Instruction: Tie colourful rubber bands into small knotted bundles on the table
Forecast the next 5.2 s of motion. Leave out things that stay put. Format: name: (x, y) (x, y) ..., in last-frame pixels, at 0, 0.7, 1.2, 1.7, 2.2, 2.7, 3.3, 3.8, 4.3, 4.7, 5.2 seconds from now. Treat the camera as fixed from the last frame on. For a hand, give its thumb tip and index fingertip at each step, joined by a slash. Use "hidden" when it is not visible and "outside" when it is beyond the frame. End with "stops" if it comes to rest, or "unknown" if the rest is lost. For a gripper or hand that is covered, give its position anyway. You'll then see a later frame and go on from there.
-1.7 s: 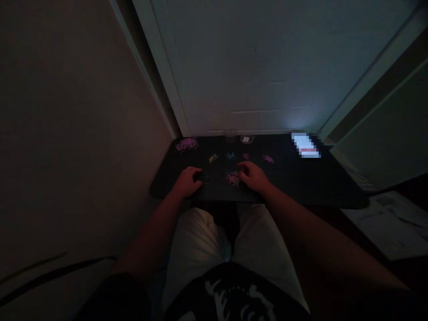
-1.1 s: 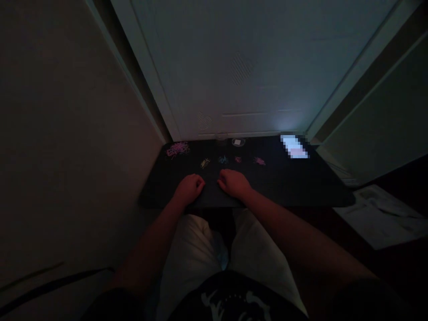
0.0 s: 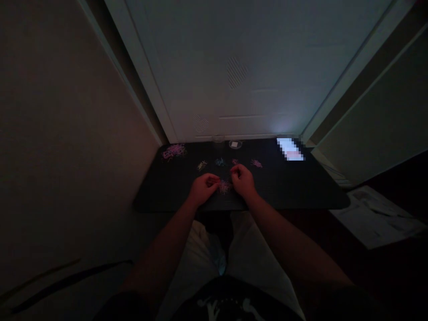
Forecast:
right hand: (234, 174)/(230, 173) (224, 183)/(223, 183) (225, 181)/(224, 182) (225, 181)/(224, 181) (225, 182)/(224, 182) (225, 183)/(223, 181) (225, 180)/(223, 181) (224, 181)/(223, 182) (224, 182)/(223, 182) (225, 180)/(224, 182) (227, 177)/(226, 178)

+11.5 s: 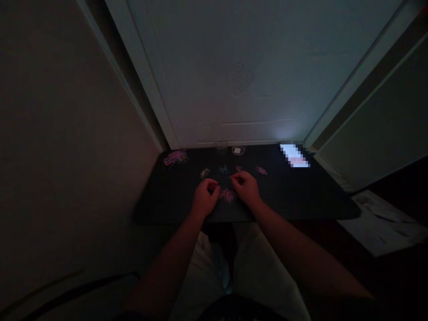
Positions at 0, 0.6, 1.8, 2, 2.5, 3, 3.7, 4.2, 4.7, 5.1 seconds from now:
small pink-purple rubber band bundle: (220, 185) (221, 187) (228, 188) stops
left hand: (218, 188)/(217, 185) (219, 189)/(218, 187) (225, 192)/(224, 187) (225, 191)/(225, 189) (223, 191)/(224, 191) (223, 191)/(222, 192) (223, 192)/(222, 194) (223, 192)/(223, 189) (227, 195)/(225, 189) (224, 191)/(224, 192)
right hand: (233, 179)/(231, 180) (233, 172)/(229, 170) (232, 189)/(230, 190) (231, 190)/(229, 192) (230, 192)/(228, 191) (230, 193)/(226, 188) (231, 192)/(227, 190) stops

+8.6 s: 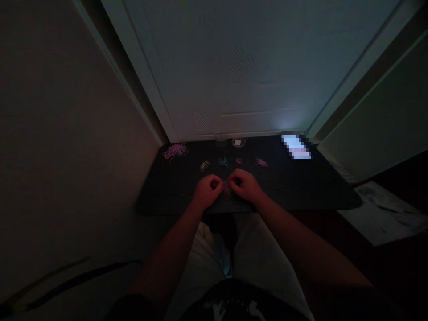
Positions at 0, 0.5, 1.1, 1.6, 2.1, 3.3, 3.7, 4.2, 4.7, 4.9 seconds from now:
small pink-purple rubber band bundle: (226, 181) (226, 180) (226, 182) (225, 181) (225, 179) (263, 163) (262, 162) hidden hidden hidden
right hand: (232, 183)/(230, 183) (232, 182)/(230, 183) (231, 182)/(229, 185) (231, 182)/(229, 185) (232, 180)/(230, 182) (265, 162)/(265, 163) (265, 162)/(265, 163) (251, 161)/(250, 162) (243, 162)/(243, 164) (248, 162)/(245, 160)

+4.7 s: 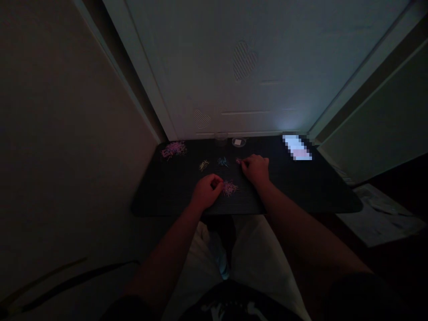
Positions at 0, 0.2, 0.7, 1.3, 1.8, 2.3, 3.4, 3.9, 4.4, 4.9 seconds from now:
left hand: (222, 184)/(222, 184) (222, 184)/(222, 184) (222, 184)/(222, 184) (215, 185)/(218, 176) (213, 183)/(218, 175) (218, 181)/(218, 182) (219, 182)/(220, 179) (220, 181)/(220, 179) (222, 178)/(223, 174) (222, 176)/(222, 176)
right hand: (242, 162)/(242, 164) (248, 162)/(245, 160) (235, 165)/(241, 157) (237, 176)/(234, 174) (234, 182)/(232, 182) (226, 188)/(225, 178) (228, 179)/(224, 175) (225, 179)/(222, 180) (228, 172)/(225, 174) (228, 172)/(226, 176)

